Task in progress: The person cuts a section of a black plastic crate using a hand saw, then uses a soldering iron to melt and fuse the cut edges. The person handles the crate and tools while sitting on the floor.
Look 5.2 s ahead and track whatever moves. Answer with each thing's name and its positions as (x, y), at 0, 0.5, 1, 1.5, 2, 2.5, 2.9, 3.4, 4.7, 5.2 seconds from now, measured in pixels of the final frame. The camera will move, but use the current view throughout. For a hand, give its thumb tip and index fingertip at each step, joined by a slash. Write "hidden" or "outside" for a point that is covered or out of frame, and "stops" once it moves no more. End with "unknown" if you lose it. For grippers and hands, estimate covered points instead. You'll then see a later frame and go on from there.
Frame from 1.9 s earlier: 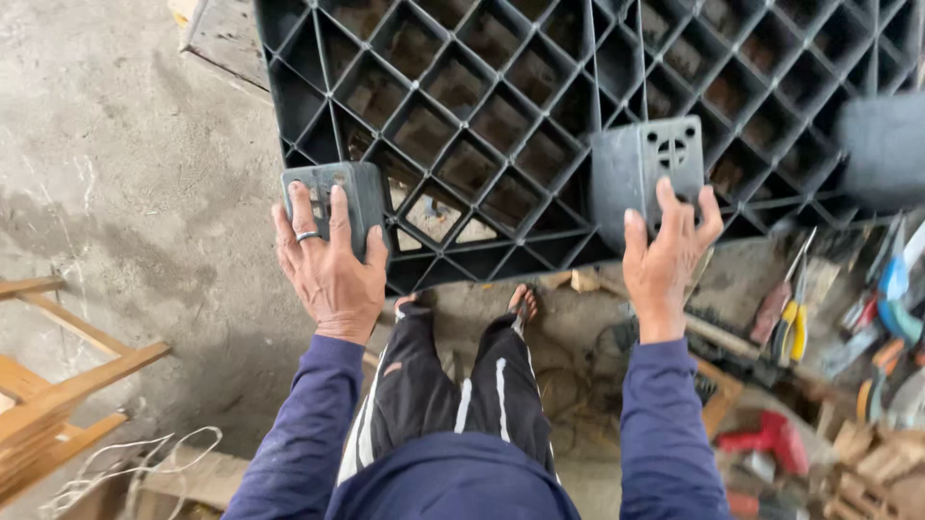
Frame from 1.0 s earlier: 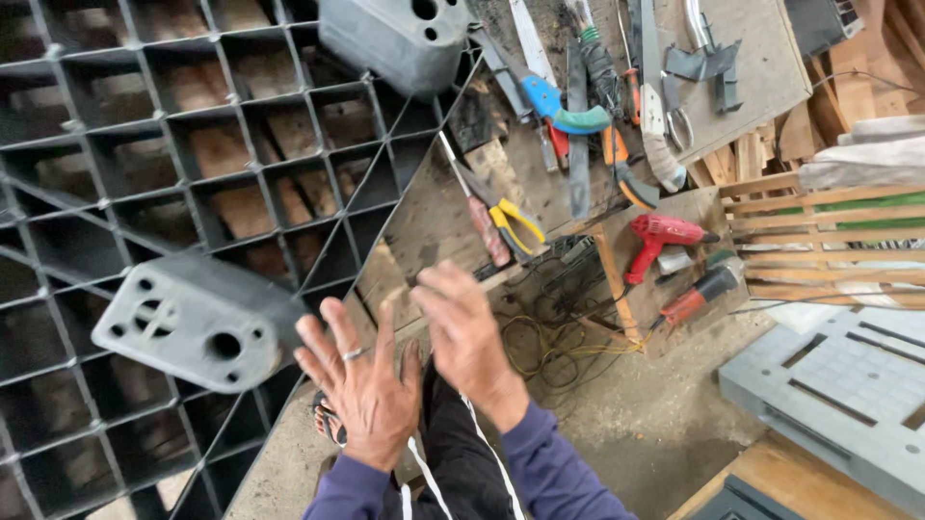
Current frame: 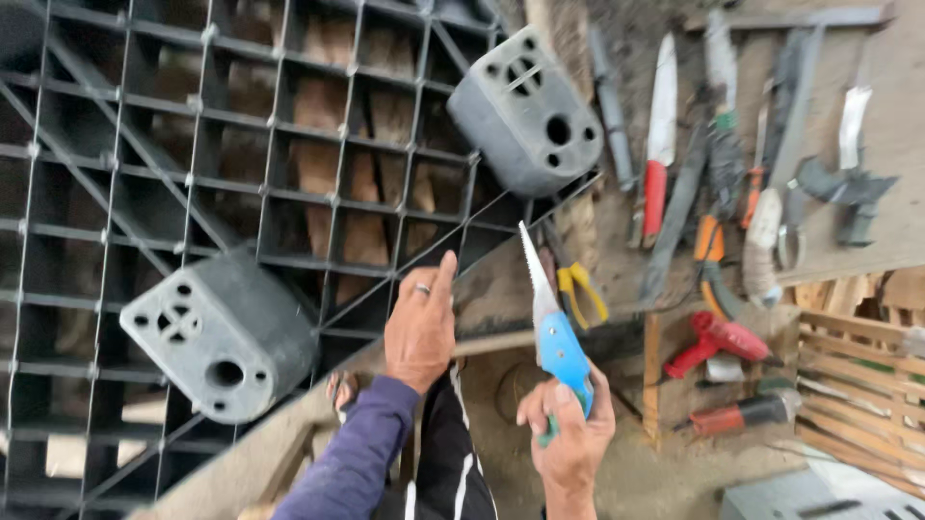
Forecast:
black plastic lattice crate: (231, 195) (231, 195) (231, 195) (231, 195) (231, 195) (231, 195) (339, 329) (345, 348) (334, 376) (331, 388)
blue-handled hand saw: (555, 335) (531, 280) (542, 270) (513, 346) (507, 433) (436, 491) (439, 469) (416, 486) (441, 470) (401, 494)
left hand: (449, 289)/(445, 242) (422, 398)/(417, 373) (412, 411)/(401, 390) (369, 460)/(353, 460) (457, 504)/(444, 495) outside outside/(337, 505) (361, 513)/(331, 493) (358, 515)/(318, 488) outside/(325, 496)
right hand: (565, 381)/(570, 348) (541, 323)/(546, 293) (561, 312)/(567, 283) (520, 371)/(527, 353) (511, 457)/(515, 441) (464, 504)/(457, 487) (478, 476)/(466, 468) (452, 481)/(432, 484) (477, 460)/(454, 464) (445, 489)/(421, 495)

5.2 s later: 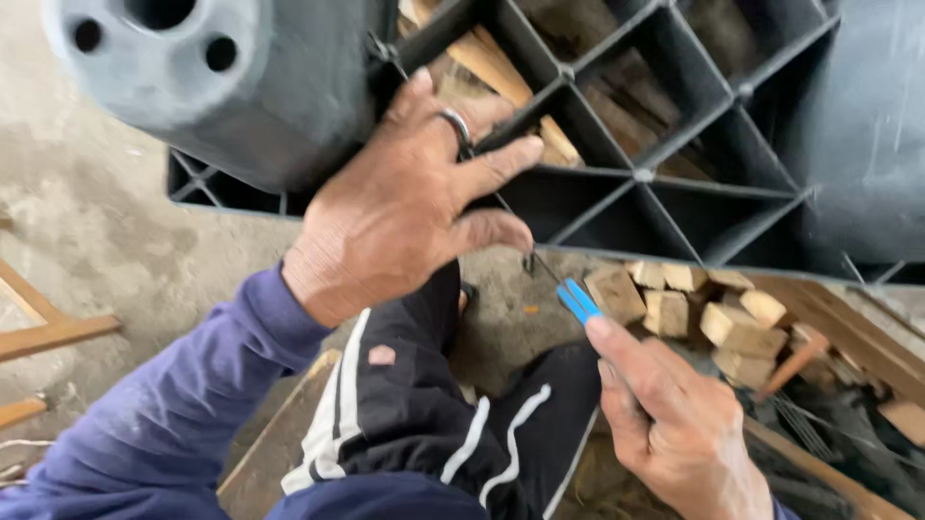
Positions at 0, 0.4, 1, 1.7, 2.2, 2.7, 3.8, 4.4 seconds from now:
black plastic lattice crate: (578, 116) (588, 114) (579, 78) (604, 103) (592, 123) (594, 115) (571, 111) (550, 109)
blue-handled hand saw: (575, 298) (573, 300) (561, 300) (581, 335) (571, 277) (600, 302) (562, 258) (584, 379)
left hand: (526, 254)/(528, 153) (535, 180)/(529, 110) (500, 167)/(506, 115) (535, 151)/(529, 101) (512, 103)/(518, 93) (354, 185)/(404, 160) (371, 142)/(379, 125) (341, 131)/(370, 101)
right hand: (607, 374)/(606, 330) (602, 376)/(601, 330) (596, 376)/(595, 333) (582, 356)/(590, 319) (583, 336)/(597, 294) (601, 353)/(625, 309) (559, 311)/(581, 266) (597, 430)/(620, 389)

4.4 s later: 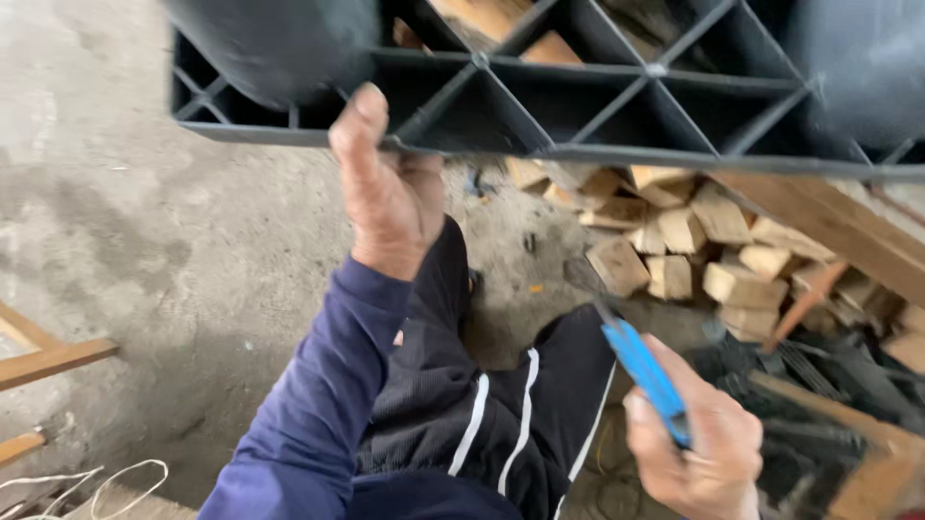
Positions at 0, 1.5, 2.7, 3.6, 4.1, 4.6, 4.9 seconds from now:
black plastic lattice crate: (564, 72) (561, 63) (549, 53) outside outside outside outside
blue-handled hand saw: (623, 341) (625, 269) (592, 292) (561, 272) (531, 263) (601, 176) (668, 146)
left hand: (365, 109)/(388, 82) (388, 109)/(406, 89) (315, 175)/(352, 138) (426, 145)/(447, 146) (351, 145)/(408, 154) outside outside
right hand: (642, 392)/(662, 344) (643, 289)/(575, 222) (617, 355)/(621, 302) (525, 307)/(575, 263) (503, 298)/(544, 250) (521, 193)/(625, 188) (602, 162)/(684, 151)

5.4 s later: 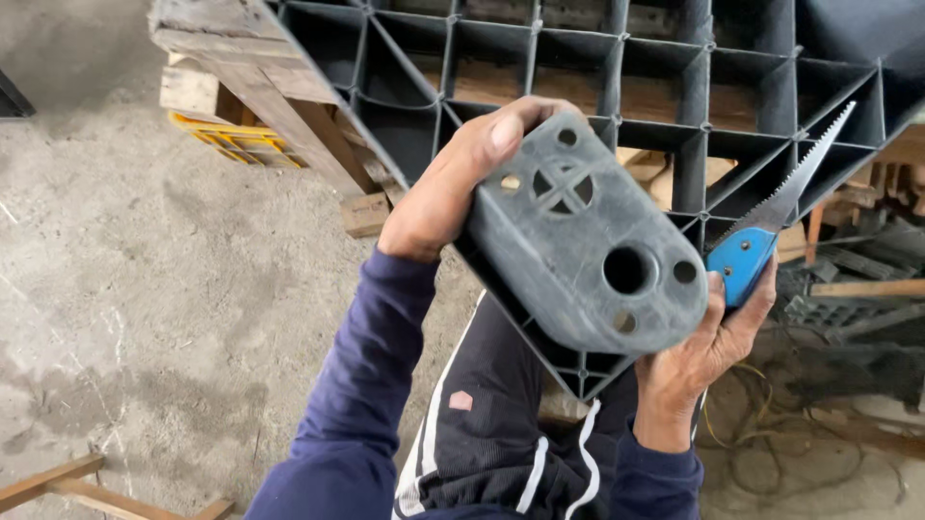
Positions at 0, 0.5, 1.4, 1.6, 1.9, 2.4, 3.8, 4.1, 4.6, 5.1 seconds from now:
black plastic lattice crate: (607, 123) (522, 100) (703, 223) (701, 195) (684, 197) (669, 199) (651, 175) (641, 164) stops
blue-handled hand saw: (749, 248) (701, 229) (776, 380) (780, 360) (706, 382) (709, 388) (686, 329) (686, 393) (696, 353) (716, 384)
left hand: (495, 139)/(557, 133) (465, 150)/(490, 164) (773, 349)/(761, 321) (745, 358)/(709, 313) (718, 344)/(752, 262) (714, 319)/(726, 286) (677, 347)/(688, 280) (652, 336)/(679, 262) (651, 332)/(675, 266) (670, 332)/(689, 283)
right hand: (714, 284)/(759, 251) (690, 258)/(735, 219) (759, 465)/(794, 407) (780, 434)/(812, 388) (718, 456)/(751, 412) (724, 458)/(770, 418) (700, 406)/(727, 359) (711, 471)/(744, 434) (711, 435)/(742, 387) (722, 430)/(749, 380)

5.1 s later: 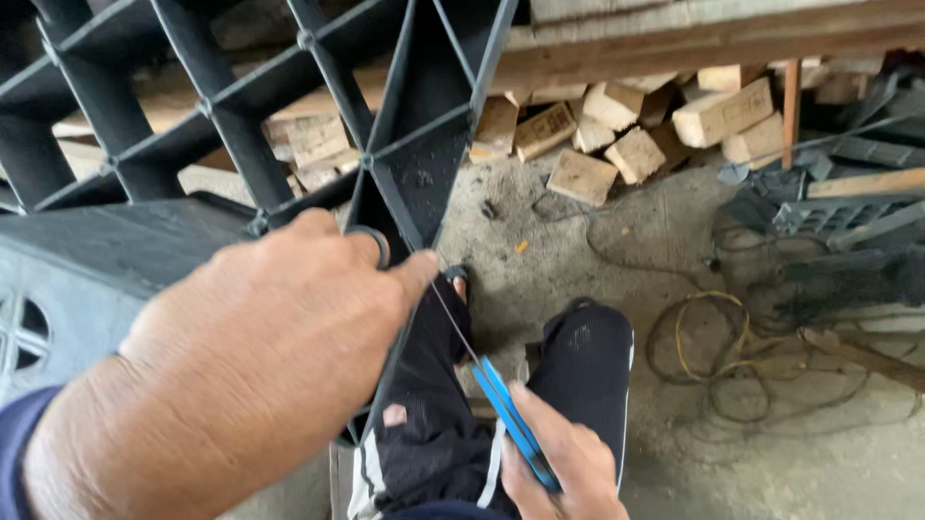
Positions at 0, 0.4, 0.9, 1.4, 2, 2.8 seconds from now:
black plastic lattice crate: (231, 137) (247, 158) (276, 138) (262, 139) (230, 136) (250, 111)
blue-handled hand saw: (488, 378) (502, 389) (488, 334) (497, 366) (500, 367) (487, 300)
left hand: (366, 340)/(413, 268) (365, 352)/(409, 256) (360, 342)/(367, 301) (390, 354)/(341, 339) (390, 341)/(357, 319) (418, 320)/(367, 267)
right hand: (502, 429)/(513, 373) (510, 431)/(525, 374) (505, 426)/(516, 369) (499, 401)/(509, 339) (502, 391)/(508, 332) (499, 360)/(512, 312)

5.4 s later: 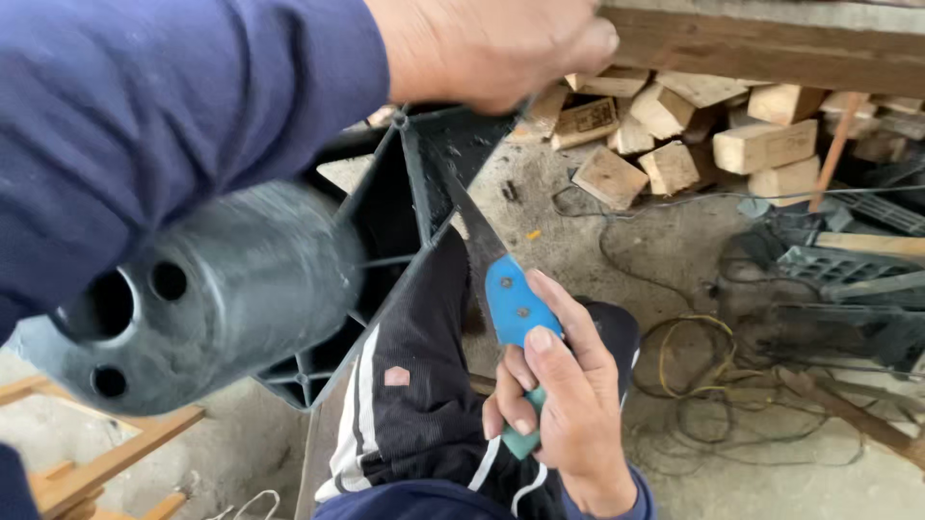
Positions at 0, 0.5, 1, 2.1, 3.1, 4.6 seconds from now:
black plastic lattice crate: (325, 217) (348, 231) (338, 228) (358, 196) hidden (367, 180)
blue-handled hand saw: (509, 286) (514, 323) (488, 298) (498, 317) (489, 305) (511, 382)
left hand: (583, 86)/(600, 61) (615, 102)/outside (589, 104)/(641, 39) (664, 38)/(637, 14) unknown
right hand: (547, 361)/(538, 302) (540, 373)/(534, 315) (506, 348)/(501, 286) (514, 388)/(523, 324) (505, 369)/(510, 303) (503, 467)/(536, 401)

